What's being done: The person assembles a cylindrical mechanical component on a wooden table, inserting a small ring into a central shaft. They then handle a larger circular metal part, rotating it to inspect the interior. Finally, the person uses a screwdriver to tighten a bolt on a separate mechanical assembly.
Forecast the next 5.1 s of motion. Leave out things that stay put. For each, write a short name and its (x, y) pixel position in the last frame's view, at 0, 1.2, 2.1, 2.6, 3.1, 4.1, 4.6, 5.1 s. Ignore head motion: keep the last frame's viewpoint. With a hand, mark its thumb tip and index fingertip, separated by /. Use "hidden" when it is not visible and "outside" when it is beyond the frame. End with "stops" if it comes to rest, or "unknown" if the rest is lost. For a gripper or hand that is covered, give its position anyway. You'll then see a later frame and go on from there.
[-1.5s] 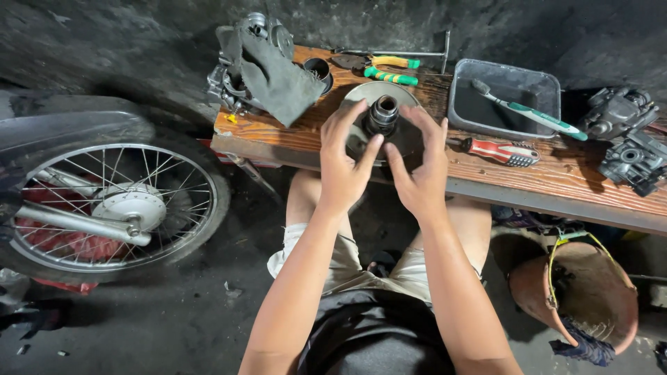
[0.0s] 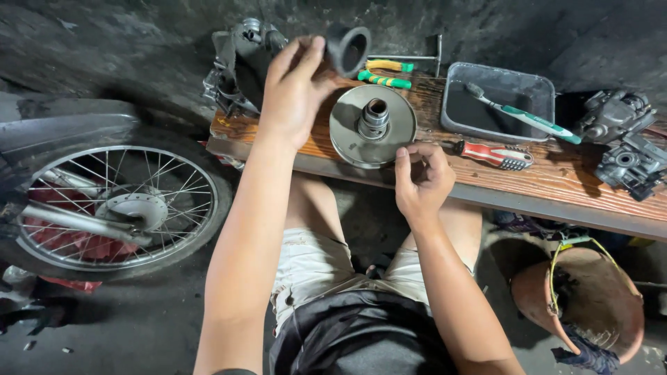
round metal pulley assembly: (373, 126) (373, 126) (373, 126) (373, 126) (373, 126) (378, 117) (361, 118) (363, 110)
black cylindrical sleeve: (348, 49) (375, 111) (369, 120) (373, 120) (373, 121) (372, 118) (373, 111) (382, 105)
left hand: (314, 47)/(324, 45) (399, 129)/(384, 79) (380, 137)/(367, 98) (385, 133)/(362, 108) (384, 138)/(378, 99) (392, 130)/(375, 95) (330, 120)/(332, 96) (341, 111)/(320, 66)
right hand: (403, 152)/(409, 153) (402, 149)/(402, 153) (401, 147)/(403, 152) (402, 145)/(403, 149) (397, 146)/(400, 147) (385, 133)/(389, 112) (360, 112)/(377, 86) (401, 100)/(404, 84)

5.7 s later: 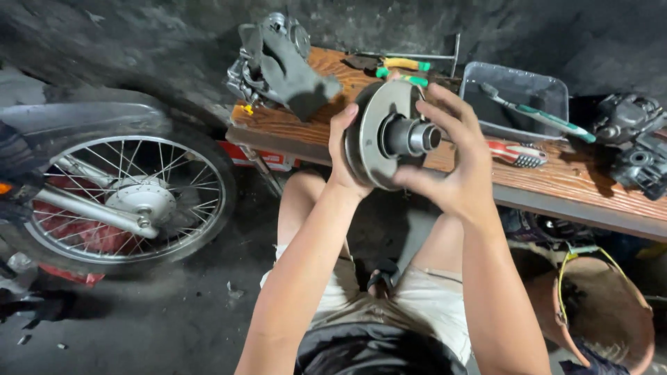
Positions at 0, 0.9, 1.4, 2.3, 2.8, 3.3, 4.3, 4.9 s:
round metal pulley assembly: (389, 134) (427, 136) (405, 149) (415, 121) (437, 90) (456, 81) (481, 82) (480, 85)
black cylindrical sleeve: (399, 135) (465, 139) (436, 153) (447, 123) (462, 91) (483, 90) hidden hidden
left hand: (350, 110)/(385, 90) (432, 181)/(402, 81) (394, 149)/(399, 100) (401, 80)/(425, 90) (431, 34)/(462, 48) (462, 44)/(471, 25) (481, 119)/(479, 22) (478, 130)/(482, 22)
right hand: (390, 180)/(418, 107) (437, 195)/(461, 116) (423, 178)/(435, 129) (405, 189)/(437, 99) (433, 171)/(455, 78) (432, 151)/(480, 75) (488, 153)/(504, 80) (486, 145)/(500, 52)

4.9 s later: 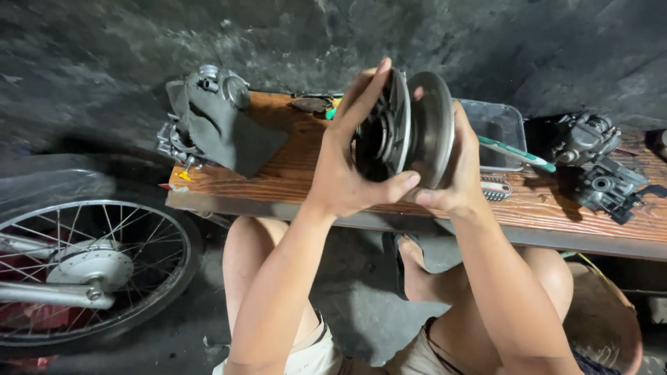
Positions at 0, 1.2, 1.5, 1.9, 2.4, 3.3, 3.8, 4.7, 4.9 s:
round metal pulley assembly: (406, 131) (387, 137) (403, 131) (392, 135) (397, 129) (385, 131) (375, 136) (416, 137) (421, 138)
black cylindrical sleeve: hidden (412, 143) (430, 142) (416, 144) (431, 138) (412, 141) (397, 140) hidden hidden
left hand: (410, 182)/(392, 73) (382, 136)/(393, 82) (398, 153)/(389, 80) (382, 141)/(391, 86) (391, 163)/(383, 84) (376, 134)/(371, 91) (368, 125)/(369, 96) (322, 173)/(322, 53) (320, 182)/(329, 55)
right hand: (418, 197)/(421, 95) (379, 207)/(409, 125) (389, 203)/(419, 128) (377, 211)/(410, 127) (393, 192)/(418, 128) (377, 196)/(398, 124) (363, 200)/(389, 128) (443, 156)/(414, 104) (443, 152)/(414, 105)

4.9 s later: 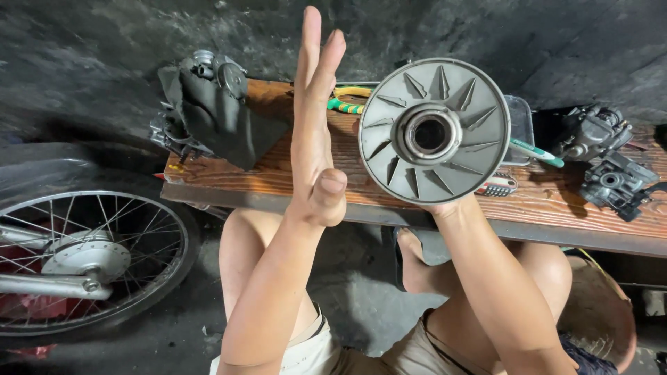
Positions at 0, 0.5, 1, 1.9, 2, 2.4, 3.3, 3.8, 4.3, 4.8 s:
round metal pulley assembly: (432, 132) (437, 137) (430, 118) (384, 132) (383, 134) (379, 132) (353, 135) (327, 132) (333, 140) (299, 136)
black cylindrical sleeve: hidden hidden hidden (411, 136) (409, 135) (396, 134) (359, 134) (334, 126) (335, 135) (299, 131)
grey cloth: (224, 122) (224, 122) (224, 122) (224, 122) (224, 122) (224, 122) (224, 122) (224, 122) (224, 122) (180, 61)
left hand: (332, 181)/(345, 40) (393, 204)/(373, 50) (361, 133)/(363, 53) (346, 120)/(377, 74) (341, 118)/(373, 80) (318, 130)/(358, 82) (288, 120)/(332, 99) (262, 115)/(294, 97) (237, 137)/(234, 131) (140, 58)/(122, 39)
right hand: (455, 148)/(426, 97) (482, 146)/(436, 91) (460, 158)/(449, 90) (373, 212)/(408, 112) (371, 203)/(407, 111) (366, 206)/(431, 69) (407, 154)/(417, 79) (380, 121)/(365, 112) (378, 133)/(368, 122) (341, 130)/(333, 118)

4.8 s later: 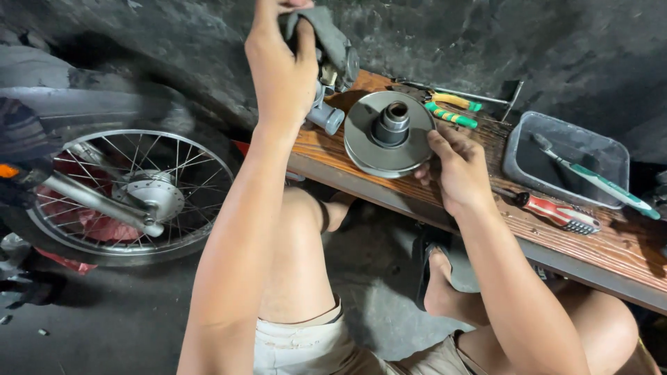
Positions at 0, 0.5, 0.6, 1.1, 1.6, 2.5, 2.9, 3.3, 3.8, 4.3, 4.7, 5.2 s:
round metal pulley assembly: (389, 133) (386, 125) (385, 123) (378, 116) stops
black cylindrical sleeve: (391, 128) (388, 120) (387, 118) (379, 111) stops
grey cloth: (325, 36) (343, 74) (342, 72) (324, 65) stops
grey carburetor with flange: outside outside outside outside outside outside outside outside outside (605, 219) (501, 168) (473, 154)
left hand: (304, 25)/(302, 6) (352, 109)/(353, 75) (346, 105)/(351, 68) (365, 110)/(348, 53) (522, 192)/(486, 195) outside outside outside outside outside (534, 206)/(546, 132) (488, 200)/(498, 112)
right hand: (435, 136)/(426, 124) (429, 131)/(420, 118) (428, 133)/(421, 118) (434, 141)/(436, 119) (505, 185)/(494, 170) outside outside outside outside outside (568, 174)/(589, 155) (525, 187)/(540, 156)

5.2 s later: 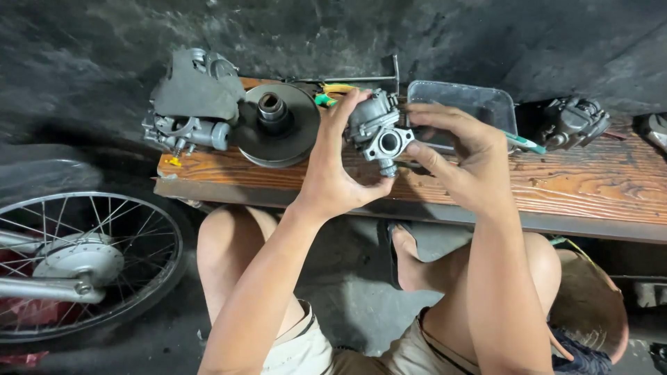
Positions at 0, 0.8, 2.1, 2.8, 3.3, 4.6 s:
red and white screwdriver: (477, 174) (477, 174) (458, 170) (449, 155) (452, 158) (456, 155)
left hand: (389, 174)/(356, 94) (369, 152)/(371, 114) (380, 160)/(364, 125) (368, 162)/(379, 127) (374, 159)/(381, 127) (372, 159)/(392, 133)
right hand: (411, 154)/(412, 123) (366, 156)/(398, 114) (475, 189)/(489, 165) (477, 163)/(477, 149) (477, 163)/(478, 150) (475, 157)/(484, 145)

